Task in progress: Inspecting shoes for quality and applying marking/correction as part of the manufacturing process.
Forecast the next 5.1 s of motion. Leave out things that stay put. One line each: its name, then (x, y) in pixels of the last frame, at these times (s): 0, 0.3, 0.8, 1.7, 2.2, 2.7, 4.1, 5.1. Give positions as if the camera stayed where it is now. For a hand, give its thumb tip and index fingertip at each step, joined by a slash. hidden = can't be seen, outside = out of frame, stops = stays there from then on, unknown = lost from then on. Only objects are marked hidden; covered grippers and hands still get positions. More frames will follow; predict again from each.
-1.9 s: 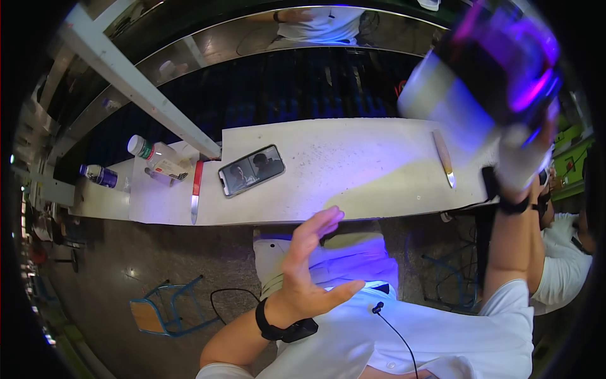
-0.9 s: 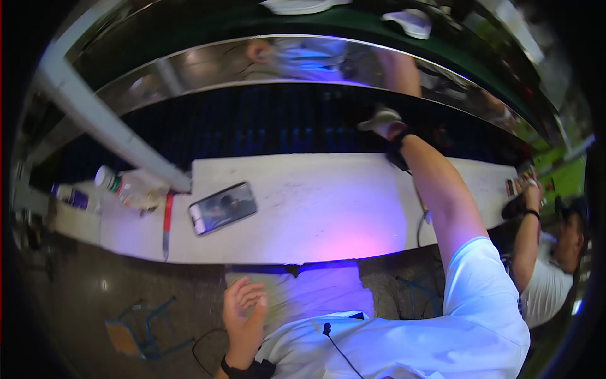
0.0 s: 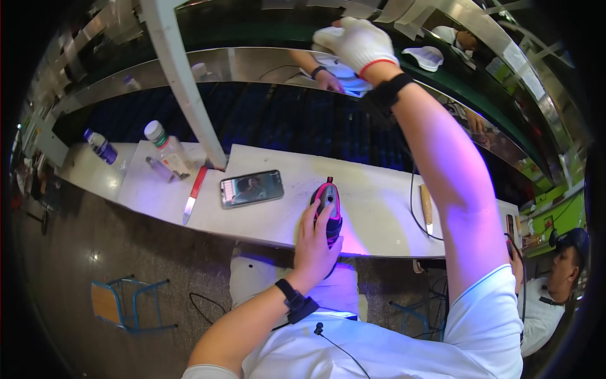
black shoe upper with pink laces: (327, 216) (324, 221) (350, 213) (357, 240) (330, 242) (309, 248) (368, 243) (388, 240)
white and black shoe sole: (327, 44) (399, 70) (407, 242) (344, 280) (305, 282) (298, 284) (366, 284) (379, 272)
left hand: (340, 240)/(331, 205) (322, 278)/(333, 256) (357, 231)/(352, 201) (348, 283)/(326, 265) (316, 254)/(321, 246) (314, 302)/(308, 260) (345, 283)/(351, 251) (363, 269)/(368, 250)
right hand: (327, 41)/(334, 42) (427, 103)/(426, 90) (435, 236)/(429, 231) (358, 281)/(379, 266) (326, 275)/(340, 262) (320, 284)/(330, 269) (376, 301)/(389, 249) (414, 266)/(414, 251)

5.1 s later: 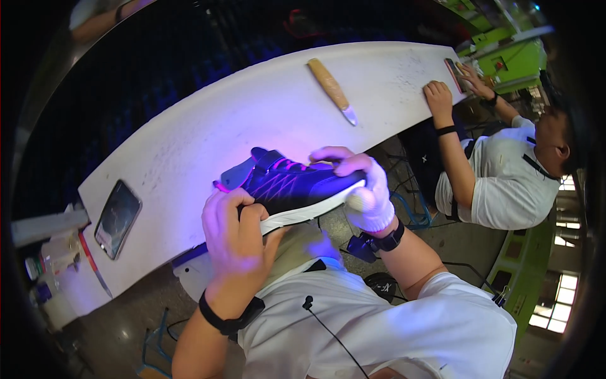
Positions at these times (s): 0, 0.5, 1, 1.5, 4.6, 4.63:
black shoe upper with pink laces: (282, 186) (255, 164) (203, 203) (182, 196) hidden hidden
white and black shoe sole: (305, 212) (279, 187) (243, 171) (194, 167) hidden hidden
black shoe upper with pink laces: (303, 23) (303, 23) (303, 23) (303, 23) (248, 171) (247, 170)
left hand: (278, 228)/(262, 213) (245, 228)/(223, 176) (256, 234)/(201, 161) (213, 212)/(177, 184) (244, 227)/(214, 180) (244, 226)/(212, 181)
right hand: (343, 207)/(332, 179) (337, 147)/(309, 149) (228, 241)/(190, 143) (168, 134)/(165, 146) unknown

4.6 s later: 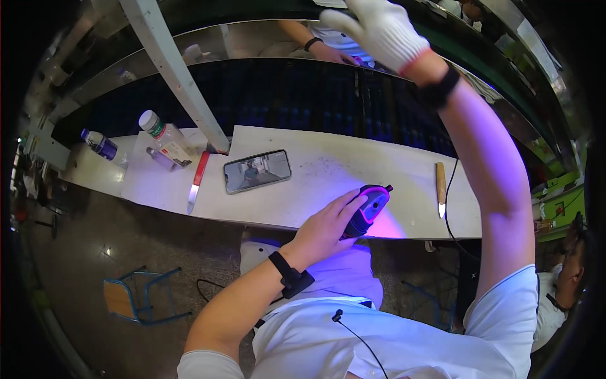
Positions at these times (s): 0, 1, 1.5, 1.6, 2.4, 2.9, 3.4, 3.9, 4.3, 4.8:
black shoe upper with pink laces: (365, 210) (357, 193) (352, 212) (351, 214) (344, 233) (326, 230) (303, 240) (292, 245) (291, 244) (378, 232)
white and black shoe sole: hidden (441, 227) (413, 246) (392, 245) (367, 266) (346, 261) (305, 273) (300, 270) (306, 268) (393, 253)
left hand: (352, 241)/(361, 198) (357, 236)/(375, 220) (376, 227)/(368, 215) (369, 238)/(363, 230) (358, 278)/(329, 264) (339, 255)/(342, 237) (322, 297)/(311, 247) (296, 281)/(291, 253) (303, 269)/(276, 222) (361, 270)/(375, 234)
right hand: (335, 25)/(331, 12) (479, 218)/(479, 213) (421, 262)/(432, 240) (401, 255)/(408, 240) (361, 277)/(388, 259) (336, 266)/(361, 251) (321, 266)/(328, 253) (326, 245)/(318, 223) (310, 259)/(313, 249) (391, 278)/(407, 227)

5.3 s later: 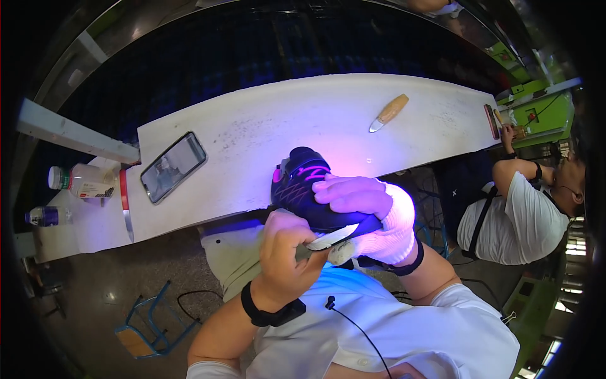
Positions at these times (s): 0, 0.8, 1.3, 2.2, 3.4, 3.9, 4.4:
black shoe upper with pink laces: (312, 192) (338, 175) (289, 177) (288, 141) (276, 204) hidden hidden
white and black shoe sole: (331, 238) (361, 196) (333, 166) (305, 126) (310, 222) hidden hidden
left hand: (335, 241)/(313, 234) (337, 205)/(334, 186) (307, 212)/(301, 132) (297, 156)/(273, 122) (285, 247)/(264, 204) (272, 170)/(258, 144) (274, 168)/(259, 150)
right hand: (329, 255)/(334, 201) (364, 212)/(364, 178) (371, 172)/(325, 124) (285, 96)/(280, 98) (313, 211)/(306, 174) unknown

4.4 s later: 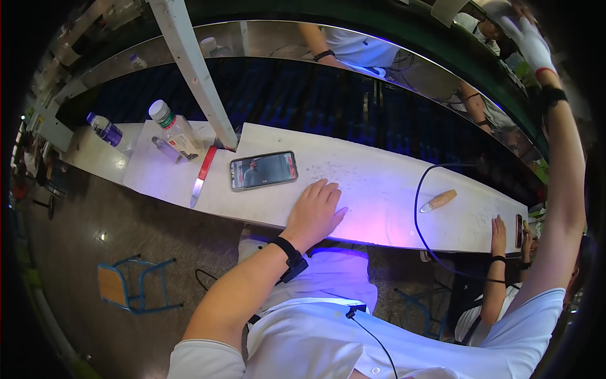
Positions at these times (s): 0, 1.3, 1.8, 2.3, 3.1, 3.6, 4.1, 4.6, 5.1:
left hand: (342, 211)/(338, 192) (243, 257)/(249, 259) (234, 317)/(236, 311) (237, 324)/(237, 321) (243, 315)/(239, 315) (227, 303)/(238, 300) (237, 296)/(247, 293) (235, 293)/(242, 287) (254, 310)/(250, 296)

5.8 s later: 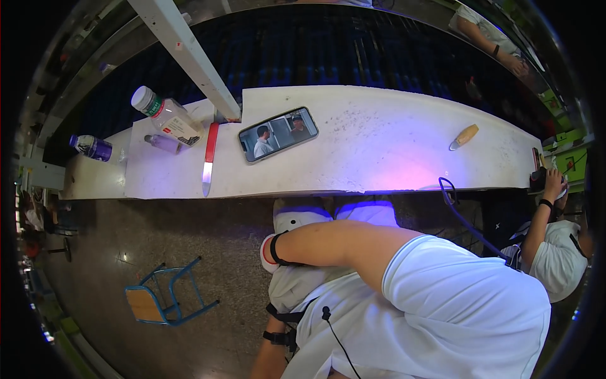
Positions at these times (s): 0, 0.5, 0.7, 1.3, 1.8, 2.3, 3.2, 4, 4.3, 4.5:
white cigarette: hidden hidden hidden hidden hidden hidden (254, 287) (360, 263) (421, 277) (485, 287)
small thin white stick: hidden hidden hidden hidden hidden hidden hidden (294, 269) (308, 263) (308, 267)
left hand: (286, 281)/(287, 271) (285, 286)/(286, 277) (284, 288)/(285, 279) (282, 294)/(284, 285) (281, 292)/(284, 283) (275, 295)/(277, 288) (248, 293)/(244, 284) (301, 273)/(296, 260) (314, 267)/(307, 258) (314, 270)/(305, 260)
right hand: (273, 273)/(273, 265) (271, 281)/(276, 272) (271, 274)/(271, 266) (276, 266)/(274, 261) (274, 261)/(273, 256) (276, 258)/(274, 257) (271, 286)/(267, 265) (372, 277)/(361, 256) (500, 325)/(500, 324) (525, 330)/(525, 323)

